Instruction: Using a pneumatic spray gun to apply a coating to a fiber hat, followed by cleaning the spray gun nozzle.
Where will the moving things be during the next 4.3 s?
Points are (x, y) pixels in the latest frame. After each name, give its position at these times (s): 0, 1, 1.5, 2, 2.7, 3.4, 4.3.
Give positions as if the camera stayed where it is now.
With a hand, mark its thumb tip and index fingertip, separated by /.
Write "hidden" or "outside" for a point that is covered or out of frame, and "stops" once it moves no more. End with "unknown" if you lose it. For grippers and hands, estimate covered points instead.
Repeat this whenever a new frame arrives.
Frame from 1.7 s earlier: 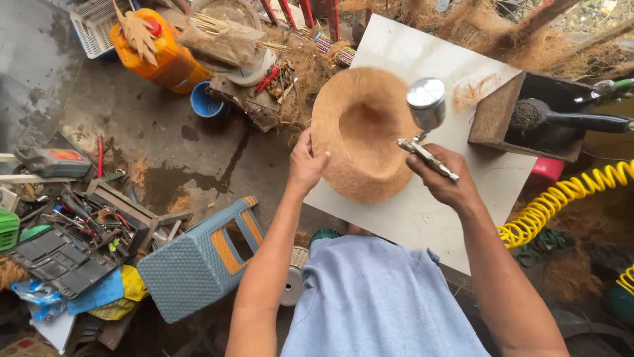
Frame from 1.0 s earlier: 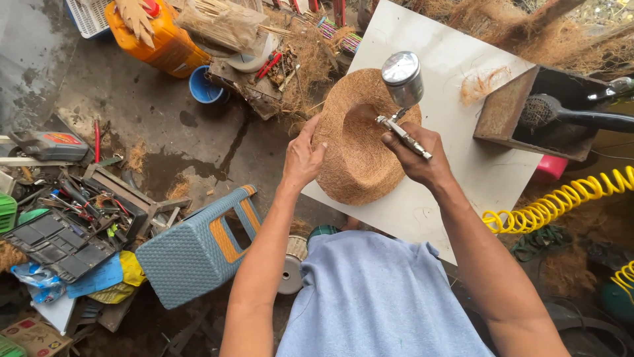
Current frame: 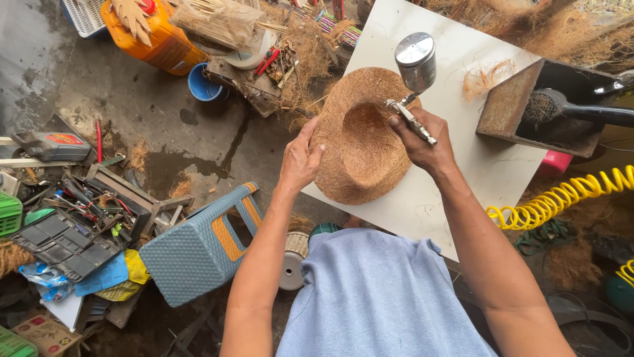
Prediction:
brown fiber hat: (365, 136) (366, 137) (366, 140) (363, 141) (353, 140) (348, 135) (355, 134)
metal spray gun: (409, 103) (418, 106) (425, 107) (422, 106) (405, 121) (391, 148) (373, 163)
yellow coiled air hose: (559, 198) (562, 198) (565, 196) (562, 203) (557, 204) (547, 190) (546, 198)
left hand: (320, 149)/(318, 118) (319, 150)/(318, 120) (317, 156)/(316, 128) (315, 162)/(314, 136) (305, 161)/(299, 133) (302, 161)/(288, 138) (308, 131)/(283, 98)
right hand: (389, 116)/(403, 132) (398, 117)/(411, 134) (406, 117)/(419, 134) (400, 116)/(413, 134) (388, 133)/(398, 149) (378, 165)/(393, 175) (364, 181)/(374, 186)

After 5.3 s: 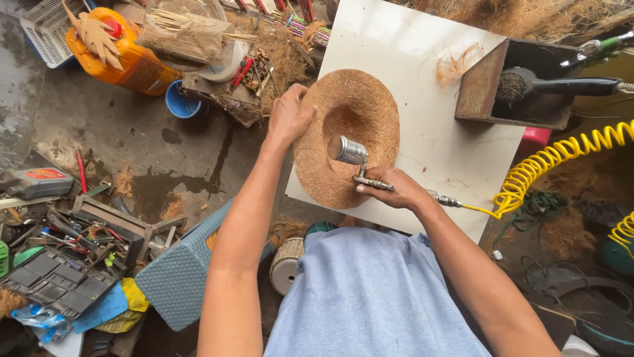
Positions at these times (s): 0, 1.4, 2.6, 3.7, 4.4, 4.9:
metal spray gun: (362, 171) (387, 112) (409, 109) (399, 129) (379, 160) (399, 145)
yellow coiled air hose: (545, 160) (540, 165) (542, 163) (537, 166) (535, 170) (539, 162)
left hand: (315, 111)/(313, 97) (306, 140)/(307, 112) (302, 142)/(301, 116) (293, 147)/(288, 121) (290, 149)/(281, 123) (300, 162)/(280, 126)
right hand: (354, 191)/(369, 192) (372, 128)/(382, 138) (392, 122)/(406, 135) (383, 142)/(397, 152) (370, 180)/(387, 185) (385, 163)/(393, 163)

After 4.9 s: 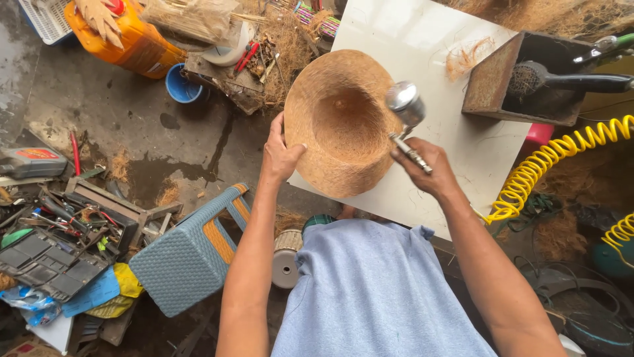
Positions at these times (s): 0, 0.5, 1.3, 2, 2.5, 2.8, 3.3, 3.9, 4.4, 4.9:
brown fiber hat: (344, 123) (346, 128) (352, 136) (355, 136) (354, 137) (351, 138) (342, 138) (339, 140) (337, 149) (348, 122)
metal spray gun: (405, 135) (389, 151) (395, 108) (414, 101) (428, 112) (422, 114) (413, 141) (402, 158) (399, 159) (410, 125)
yellow coiled air hose: (547, 156) (550, 161) (554, 176) (553, 162) (552, 168) (552, 159) (547, 165) (544, 166) (542, 162) (560, 172)
left hand: (305, 148)/(286, 110) (304, 101)/(304, 85) (311, 114)/(319, 97) (310, 115)/(319, 100) (305, 118)/(311, 101) (298, 121)/(304, 104) (286, 132)/(286, 116) (286, 135)/(285, 117) (298, 115)/(288, 95) (328, 107)/(328, 91)
right hand: (391, 153)/(398, 153) (378, 169)/(387, 169) (381, 124)/(390, 134) (394, 111)/(409, 129) (410, 124)/(423, 142) (404, 127)/(418, 144) (397, 156)/(411, 169) (387, 176)/(402, 187) (386, 175)/(394, 178) (399, 142)/(403, 146)

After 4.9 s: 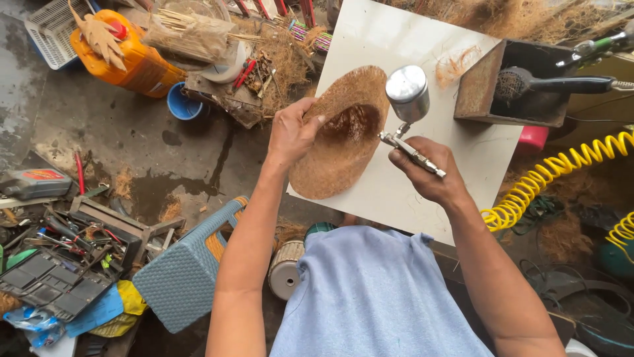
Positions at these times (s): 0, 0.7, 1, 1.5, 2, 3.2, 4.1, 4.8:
brown fiber hat: (342, 132) (347, 126) (348, 126) (345, 126) (343, 126) (320, 129) (328, 158) (333, 156)
metal spray gun: (402, 132) (398, 105) (409, 99) (411, 97) (423, 103) (385, 148) (363, 152) (358, 144)
yellow coiled air hose: (548, 171) (553, 162) (553, 158) (550, 157) (551, 155) (537, 171) (531, 177) (528, 177)
left hand: (322, 118)/(322, 103) (322, 117)/(322, 102) (319, 119)/(320, 106) (316, 120)/(316, 110) (309, 122)/(309, 112) (279, 152)/(263, 123) (297, 175)/(286, 149) (305, 171)/(296, 142)
right hand: (392, 149)/(397, 153) (379, 121)/(393, 135) (390, 111)/(407, 132) (392, 109)/(409, 129) (404, 115)/(419, 136) (372, 166)/(380, 170) (355, 171)/(361, 170) (349, 170)/(363, 174)

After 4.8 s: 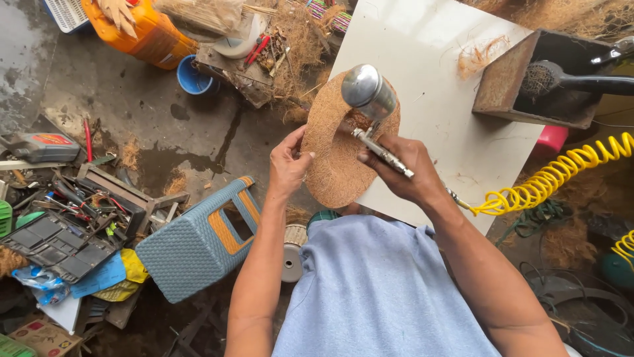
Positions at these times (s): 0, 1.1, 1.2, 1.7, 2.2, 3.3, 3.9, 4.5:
brown fiber hat: (344, 141) (352, 132) (353, 132) (353, 132) (342, 125) (335, 118) (334, 114) (332, 112)
metal spray gun: (372, 130) (400, 90) (409, 86) (425, 89) (435, 111) (390, 134) (421, 152) (409, 176)
yellow coiled air hose: (550, 178) (568, 161) (570, 158) (566, 161) (560, 158) (549, 182) (548, 171) (546, 177)
left hand: (314, 154)/(307, 124) (309, 143)/(311, 115) (309, 143)/(311, 115) (306, 142)/(308, 114) (291, 136)/(284, 107) (288, 136)/(274, 109) (282, 132)/(268, 111) (281, 133)/(265, 114)
right hand: (360, 156)/(375, 161) (381, 104)/(392, 120) (384, 100)/(398, 118) (406, 104)/(422, 124) (417, 124)/(430, 143) (375, 156)/(389, 165) (405, 168)/(419, 182) (398, 192)/(412, 203)

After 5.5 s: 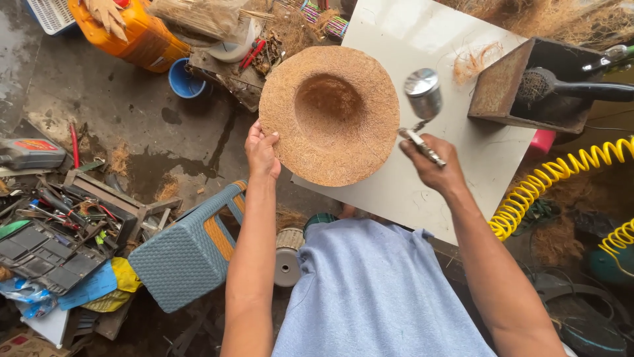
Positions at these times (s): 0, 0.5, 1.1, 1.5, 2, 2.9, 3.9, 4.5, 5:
brown fiber hat: (329, 116) (329, 117) (323, 112) (350, 61) (348, 105) (352, 98) (368, 126) stops
metal spray gun: (420, 126) (383, 124) (420, 124) (507, 126) (438, 163) (447, 124) (633, 184) outside outside
yellow coiled air hose: (548, 174) (551, 184) (558, 169) (589, 172) (558, 159) (568, 157) outside (633, 209) outside
left hand: (277, 135)/(262, 117) (278, 136)/(264, 116) (295, 121)/(280, 93) (321, 122)/(348, 112) (337, 147)/(341, 154) (336, 139)/(339, 147) (482, 212)/(488, 192) (568, 273)/(575, 255) (546, 271)/(558, 255)
right hand: (401, 143)/(414, 157) (366, 140)/(383, 152) (403, 140)/(406, 149) (486, 148)/(471, 148) (422, 176)/(424, 187) (426, 138)/(436, 160) outside/(579, 188) outside outside

